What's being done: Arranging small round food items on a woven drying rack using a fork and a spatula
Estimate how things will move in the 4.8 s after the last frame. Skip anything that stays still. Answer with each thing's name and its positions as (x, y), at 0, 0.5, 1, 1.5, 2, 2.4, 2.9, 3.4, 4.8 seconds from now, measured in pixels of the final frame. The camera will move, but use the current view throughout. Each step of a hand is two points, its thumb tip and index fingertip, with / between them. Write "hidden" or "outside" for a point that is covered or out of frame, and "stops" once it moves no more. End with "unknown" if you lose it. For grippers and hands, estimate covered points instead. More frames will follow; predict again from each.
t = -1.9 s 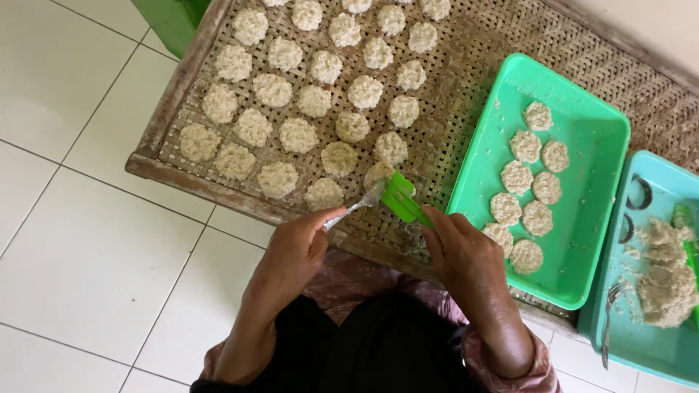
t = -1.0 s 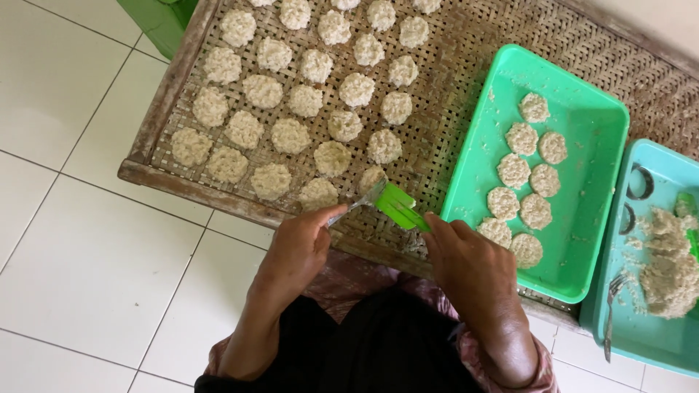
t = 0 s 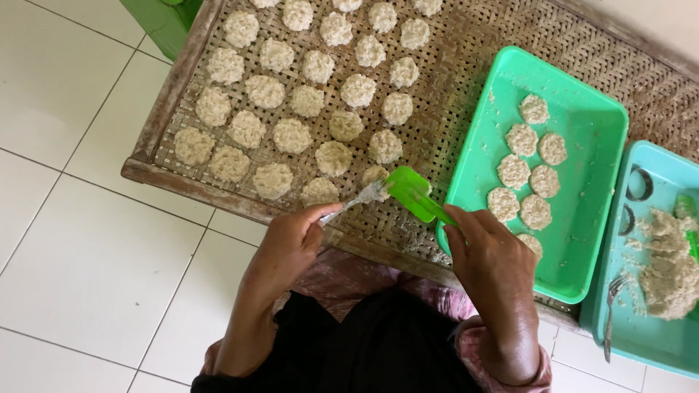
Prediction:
metal fork: (349, 204) (326, 204) (347, 223) (345, 215) (337, 212) (329, 205) (330, 211) (333, 208) (337, 207)
left hand: (312, 228)/(339, 208) (295, 230)/(316, 205) (307, 237)/(335, 217) (302, 237)/(330, 217) (296, 235)/(324, 214) (293, 230)/(318, 210) (292, 235)/(318, 216) (297, 233)/(323, 213) (300, 232)/(325, 211)
right hand: (448, 229)/(448, 211) (463, 236)/(457, 216) (462, 223)/(446, 211) (465, 214)/(447, 202) (468, 218)/(448, 208) (458, 216)/(440, 203) (456, 215)/(439, 203) (466, 220)/(450, 210) (455, 220)/(439, 209)

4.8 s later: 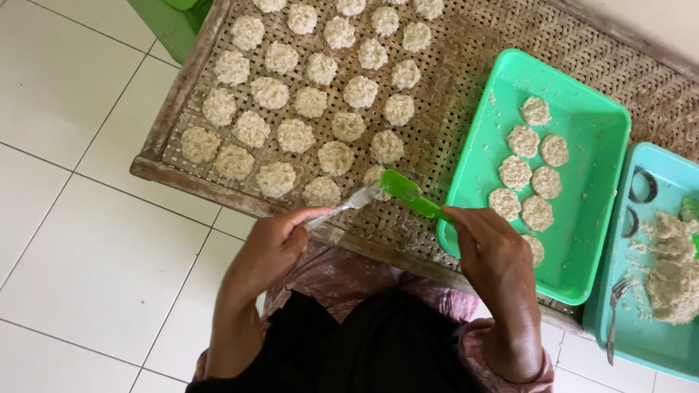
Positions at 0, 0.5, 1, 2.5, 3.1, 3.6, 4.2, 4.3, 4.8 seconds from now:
green plastic spatula: (424, 205) (420, 201) (416, 208) (436, 198) (530, 156) (528, 107) (434, 204) (432, 203) (428, 198)
left hand: (302, 233)/(328, 213) (292, 230)/(319, 211) (291, 232)/(318, 213) (299, 229)/(326, 209) (313, 230)/(337, 207) (308, 228)/(327, 204) (300, 227)/(318, 202) (306, 228)/(324, 203) (317, 230)/(340, 201)
right hand: (457, 221)/(441, 211) (457, 217)/(437, 209) (452, 221)/(430, 212) (477, 218)/(458, 207) (554, 176)/(548, 158) (549, 129)/(548, 114) (469, 229)/(459, 205) (465, 225)/(454, 202) (462, 220)/(448, 198)

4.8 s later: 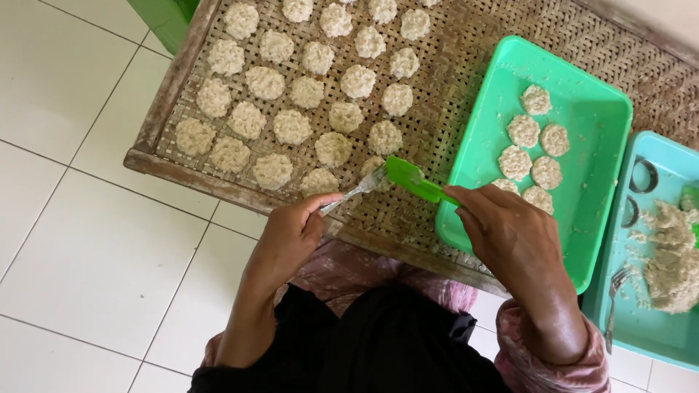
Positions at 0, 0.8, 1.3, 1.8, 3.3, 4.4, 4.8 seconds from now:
metal fork: (349, 195) (339, 191) (336, 191) (333, 187) (367, 194) (427, 197) (418, 194)
green plastic spatula: (428, 190) (419, 186) (427, 195) (433, 191) (582, 235) (616, 133) (604, 119)
left hand: (317, 223)/(340, 195) (303, 218)/(331, 195) (302, 217)/(330, 196) (306, 212)/(324, 187) (335, 222)/(355, 198) (389, 217)/(418, 196) (379, 216)/(406, 195)
right hand: (463, 212)/(449, 190) (449, 208)/(435, 191) (459, 219)/(446, 202) (464, 213)/(451, 195) (594, 284)/(617, 250) (636, 147)/(641, 135) (637, 131)/(637, 118)

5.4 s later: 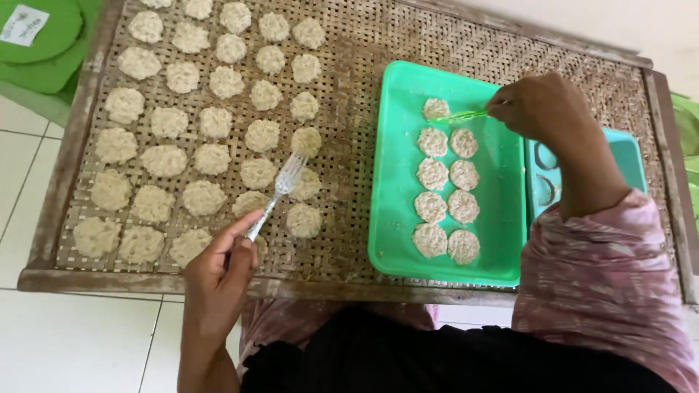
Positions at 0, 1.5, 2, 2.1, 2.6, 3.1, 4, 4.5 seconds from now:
metal fork: (271, 204) (289, 217) (288, 219) (286, 217) (288, 217) (290, 206) (282, 207) (209, 240)
green plastic spatula: (469, 115) (490, 109) (462, 93) (465, 85) (501, 97) (489, 102) (446, 106) (429, 184)
small round rice patty: (436, 109) (436, 109) (436, 109) (436, 109) (436, 109) (436, 109) (405, 108) (367, 194)
left hand: (250, 246)/(258, 212) (265, 253)/(277, 222) (263, 253)/(276, 222) (263, 253)/(275, 222) (263, 253)/(276, 222) (264, 243)/(275, 214) (255, 249)/(267, 220) (190, 284)/(197, 250)
right hand: (493, 110)/(494, 103) (513, 114)/(507, 106) (497, 98)/(483, 90) (499, 86)/(488, 83) (533, 97)/(520, 81) (512, 100)/(508, 92) (469, 108)/(459, 101) (462, 191)/(444, 173)

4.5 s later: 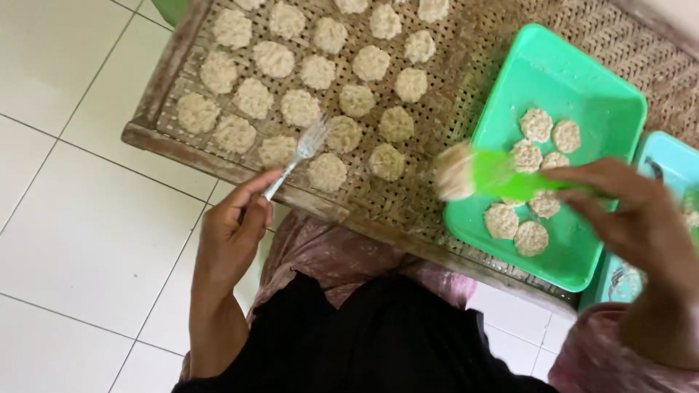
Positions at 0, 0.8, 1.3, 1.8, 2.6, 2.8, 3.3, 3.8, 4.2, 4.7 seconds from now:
metal fork: (291, 167) (339, 218) (334, 218) (332, 217) (325, 213) (325, 213) (313, 214) (319, 226) (320, 226) (309, 225)
green plastic spatula: (526, 183) (409, 185) (409, 184) (410, 186) (415, 232) (417, 232) (414, 223) (412, 223) (415, 222) (411, 215)
small round rice patty: (454, 172) (369, 197) (370, 197) (369, 197) (362, 203) stops
left hand: (264, 202)/(277, 172) (298, 244)/(327, 220) (295, 244)/(321, 224) (294, 241)/(319, 223) (290, 238)/(314, 218) (288, 239)/(313, 218) (276, 242)/(305, 217) (279, 249)/(308, 229) (278, 249)/(306, 232) (272, 247)/(298, 229)
right hand: (562, 203)/(549, 177) (447, 177)/(422, 168) (450, 175)/(422, 170) (454, 192)/(429, 177) (450, 261)/(443, 242) (451, 261)/(441, 242) (445, 249)/(438, 231) (443, 252)/(436, 230) (446, 249)/(438, 230) (444, 242)/(438, 222)

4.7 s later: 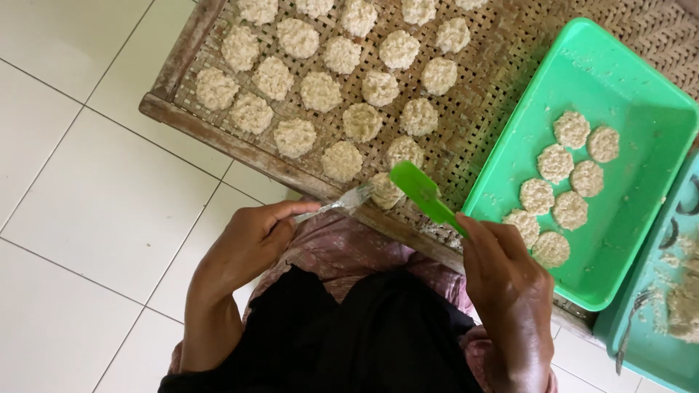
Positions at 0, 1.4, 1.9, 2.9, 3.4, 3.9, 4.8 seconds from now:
metal fork: (328, 207) (326, 193) (323, 198) (324, 196) (328, 198) (329, 199) (324, 200)
left hand: (289, 227)/(317, 211) (289, 215)/(317, 196) (286, 219)/(314, 200) (288, 218)/(313, 200) (290, 220)/(318, 200) (293, 218)/(321, 201) (284, 220)/(313, 203)

